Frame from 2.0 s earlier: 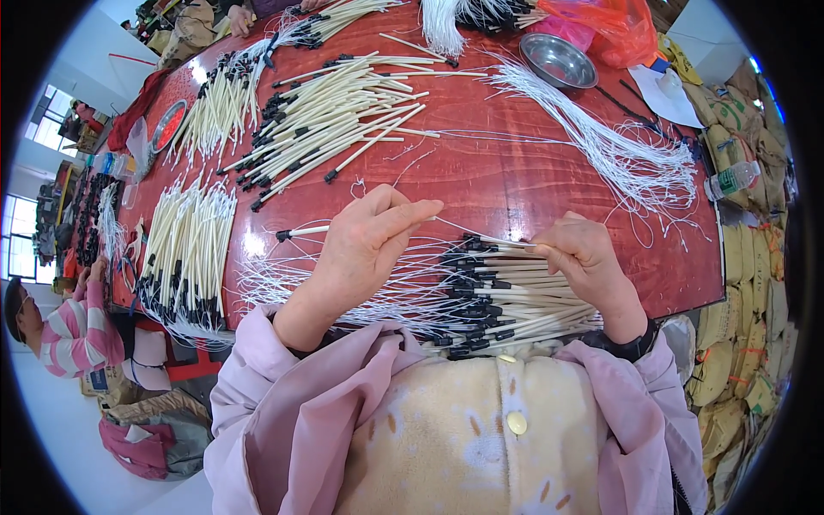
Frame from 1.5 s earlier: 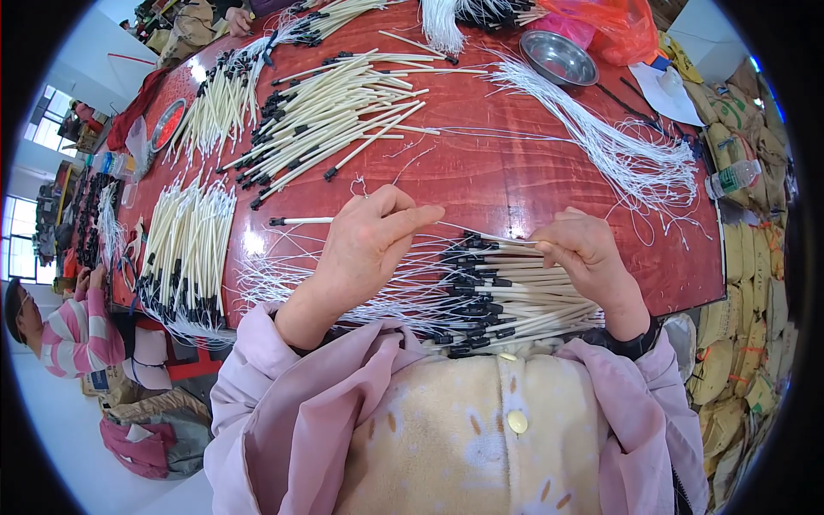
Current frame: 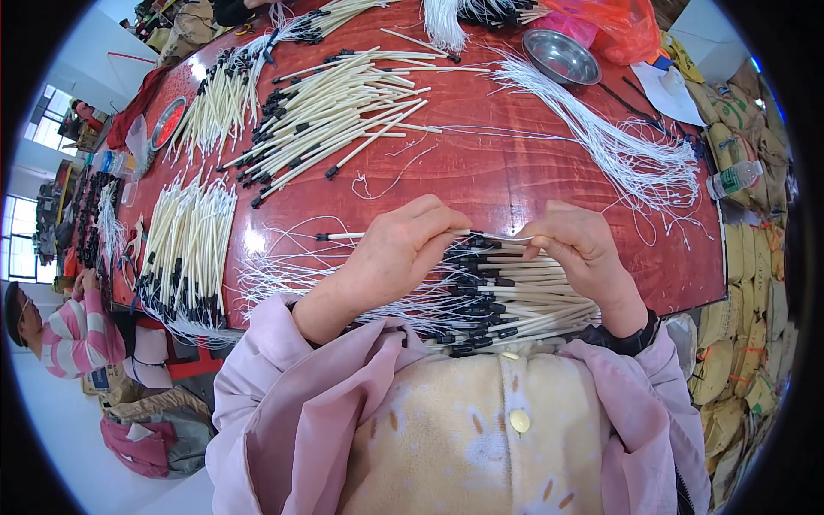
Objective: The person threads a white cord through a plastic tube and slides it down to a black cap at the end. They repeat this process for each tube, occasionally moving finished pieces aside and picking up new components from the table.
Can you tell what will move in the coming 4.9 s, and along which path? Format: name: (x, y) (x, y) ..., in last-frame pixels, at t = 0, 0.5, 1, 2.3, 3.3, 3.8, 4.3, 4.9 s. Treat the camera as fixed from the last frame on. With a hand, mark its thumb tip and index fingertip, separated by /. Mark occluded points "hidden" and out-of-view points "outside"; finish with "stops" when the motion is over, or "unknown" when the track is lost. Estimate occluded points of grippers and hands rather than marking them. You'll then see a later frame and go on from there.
cream tube with black cap: (390, 234) (409, 217) (387, 200) (527, 204) (551, 280) hidden hidden hidden
white cord: (500, 237) (514, 215) (529, 202) hidden (420, 284) hidden hidden hidden
white cord: (505, 134) (505, 134) (505, 134) (505, 134) (505, 134) (507, 135) (519, 173) (544, 170)
white cord: (505, 129) (505, 129) (505, 129) (505, 129) (505, 129) (505, 132) (519, 152) (556, 146)
left hand: (451, 236)/(465, 223) (492, 217)/(498, 207) (455, 201)/(452, 198) (517, 176)/(518, 171) (199, 259)/(203, 259) (440, 130)/(436, 123) (466, 199)/(459, 191) (527, 154)/(520, 157)
right hand: (529, 241)/(522, 238) (522, 223)/(518, 214) (603, 214)/(602, 189) (597, 233)/(602, 185) (605, 287)/(612, 275) (570, 221)/(565, 188) (552, 214)/(542, 163) (543, 181)/(542, 172)

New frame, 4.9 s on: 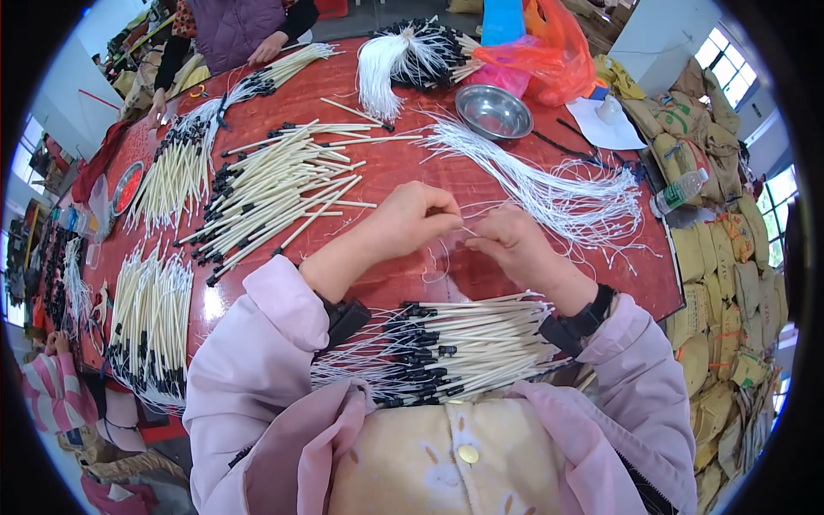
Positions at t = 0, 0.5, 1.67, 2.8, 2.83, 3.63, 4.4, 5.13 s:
cream tube with black cap: (317, 212) (317, 212) (317, 212) (317, 212) (317, 212) (301, 213) (291, 293) (295, 290)
white cord: (474, 232) (498, 226) (491, 282) (451, 252) (450, 252) hidden (432, 264) (434, 258)
white cord: (487, 203) (459, 174) (441, 173) stops
left hand: (454, 222)/(449, 225) (426, 180)/(419, 158) (346, 367)/(331, 309) (380, 257)/(364, 261) (381, 257)/(364, 261) (343, 190)/(340, 182) (325, 279)/(329, 272) (330, 277)/(333, 269)
right hand: (473, 243)/(471, 234) (500, 236)/(498, 234) (507, 290)/(499, 283) (516, 308)/(510, 255) (515, 310)/(509, 257) unknown

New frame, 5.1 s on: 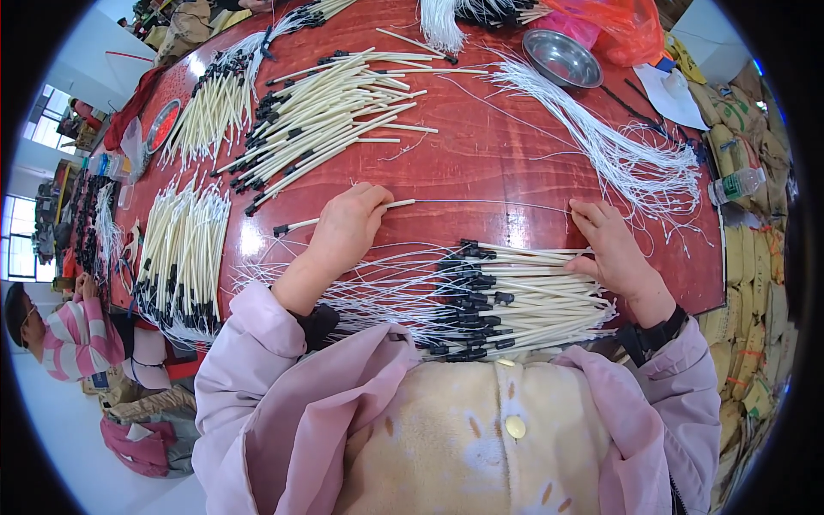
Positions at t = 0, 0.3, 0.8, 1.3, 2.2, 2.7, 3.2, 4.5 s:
cream tube with black cap: (345, 216) (344, 215) (347, 210) (461, 210) (474, 228) (493, 263) (528, 305) hidden
white cord: (494, 201) (494, 200) (494, 199) hidden hidden hidden (393, 308) hidden
left hand: (382, 208)/(387, 200) (381, 207)/(385, 198) (385, 202)/(390, 195) (517, 213)/(521, 205) (432, 221)/(427, 207) (451, 273)/(457, 246) (232, 293)/(228, 280) (412, 210)/(409, 206)
right hand: (564, 272)/(577, 211) (563, 274)/(576, 212) (564, 273)/(577, 212) (536, 269)/(539, 201) (523, 243)/(522, 231) (507, 278)/(510, 263) (568, 337)/(570, 304) (551, 227)/(552, 160)

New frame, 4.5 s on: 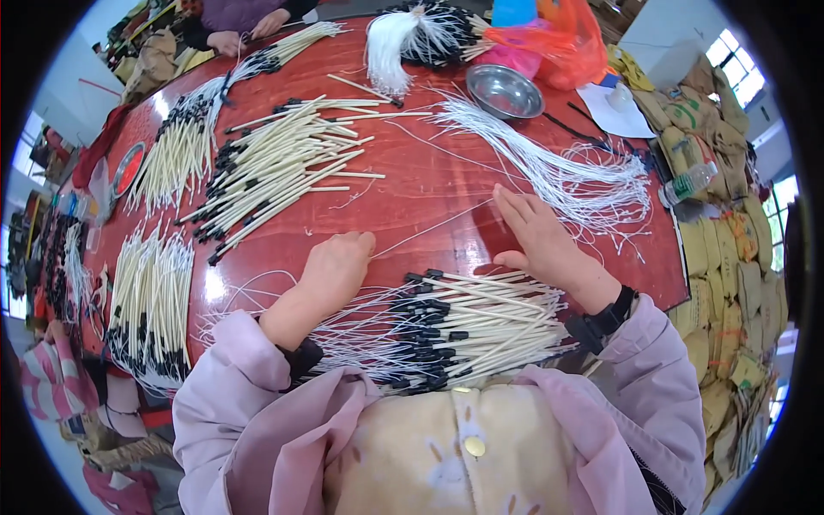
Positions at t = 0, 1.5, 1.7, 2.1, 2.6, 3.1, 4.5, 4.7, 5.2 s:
white cord: (434, 227) (424, 236) (420, 236) (421, 236) (415, 234) (416, 232) (413, 224) hidden hidden
cream tube with black cap: hidden hidden hidden (324, 190) (289, 272) (288, 285) (288, 278) (293, 274) (409, 230)
left hand: (366, 254)/(364, 251) (316, 211)/(307, 198) (307, 198)/(302, 187) (332, 197)/(339, 187) (301, 262)/(304, 256) (298, 280)/(298, 276) (299, 274)/(298, 269) (302, 270)/(301, 265) (427, 235)/(432, 228)
right hand: (501, 258)/(497, 195) (496, 279)/(495, 216) (491, 279)/(493, 215) (489, 280)/(495, 215) (486, 278)/(492, 214) (484, 283)/(491, 217) (483, 284)/(490, 220) unknown

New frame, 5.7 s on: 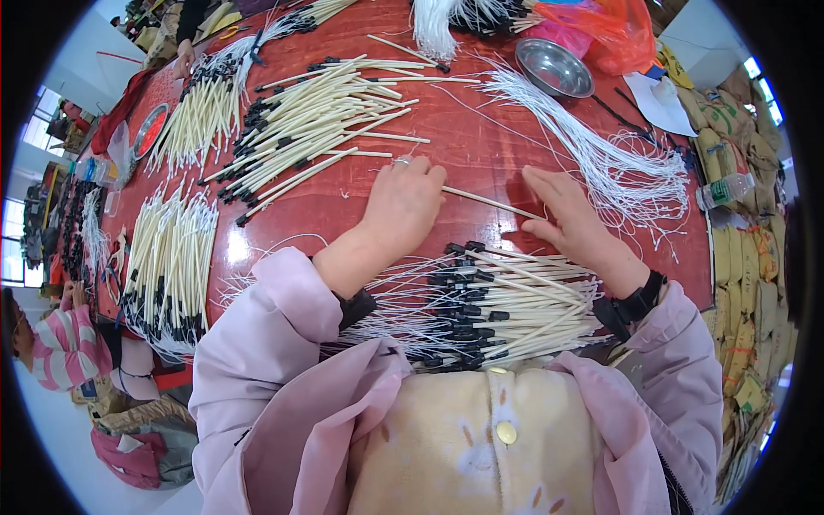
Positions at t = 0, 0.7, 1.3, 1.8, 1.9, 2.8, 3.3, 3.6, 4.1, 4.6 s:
cream tube with black cap: (476, 198) (471, 198) (477, 199) (474, 199) (480, 196) (520, 257) hidden hidden hidden hidden
white cord: hidden hidden hidden hidden hidden (548, 181) (533, 182) (529, 193) (482, 206) (478, 213)
left hand: (439, 201)/(438, 184) (416, 198)/(421, 193) (421, 191)/(424, 184) (415, 181)/(417, 176) (388, 170)/(387, 164) (446, 190)/(446, 174) (541, 195)/(540, 188) (461, 168)/(457, 169) (396, 209)/(389, 211) (396, 211)/(384, 214)
right hand: (530, 225)/(528, 171) (521, 218)/(522, 210) (518, 210)/(525, 211) (520, 209)/(523, 208) (526, 207)/(528, 207) (572, 260)/(572, 229) (563, 291)/(579, 243) (579, 273)/(597, 226) (549, 255)/(561, 192) (549, 267)/(558, 200)

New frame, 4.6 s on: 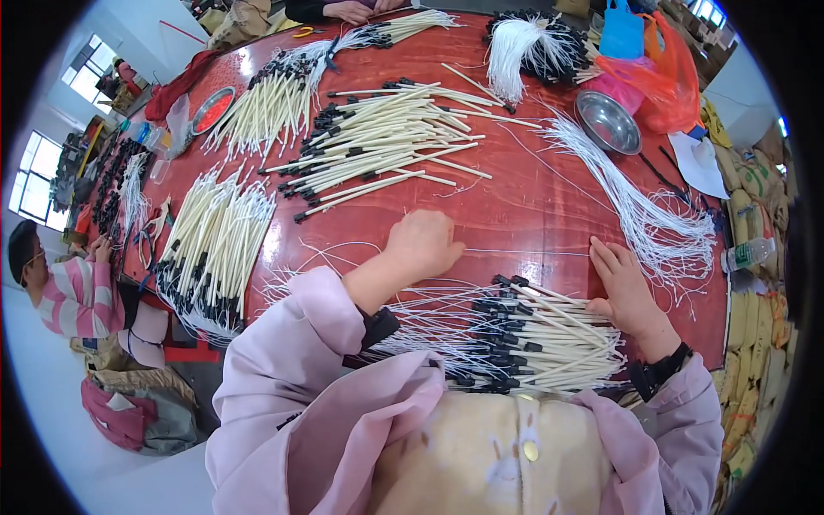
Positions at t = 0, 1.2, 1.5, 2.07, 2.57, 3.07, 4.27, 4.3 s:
white cord: (525, 251) (519, 246) (519, 245) (522, 238) (526, 236) hidden (430, 342) (430, 340)
cream tube with black cap: hidden (380, 247) (379, 244) (383, 239) (392, 230) (516, 229) (557, 357) (557, 360)
left hand: (451, 237)/(439, 238) (429, 250)/(430, 245) (427, 243)/(428, 238) (431, 236)/(430, 231) (441, 233)/(442, 227) (560, 264)/(565, 249) (229, 295)/(231, 293) (235, 303)/(236, 301)
right hand: (581, 311)/(597, 249) (572, 316)/(596, 250) (570, 319)/(596, 250) (571, 317)/(595, 249) (572, 315)/(596, 251) (567, 300)/(583, 240) (604, 374)/(610, 368) (603, 374)/(608, 368)

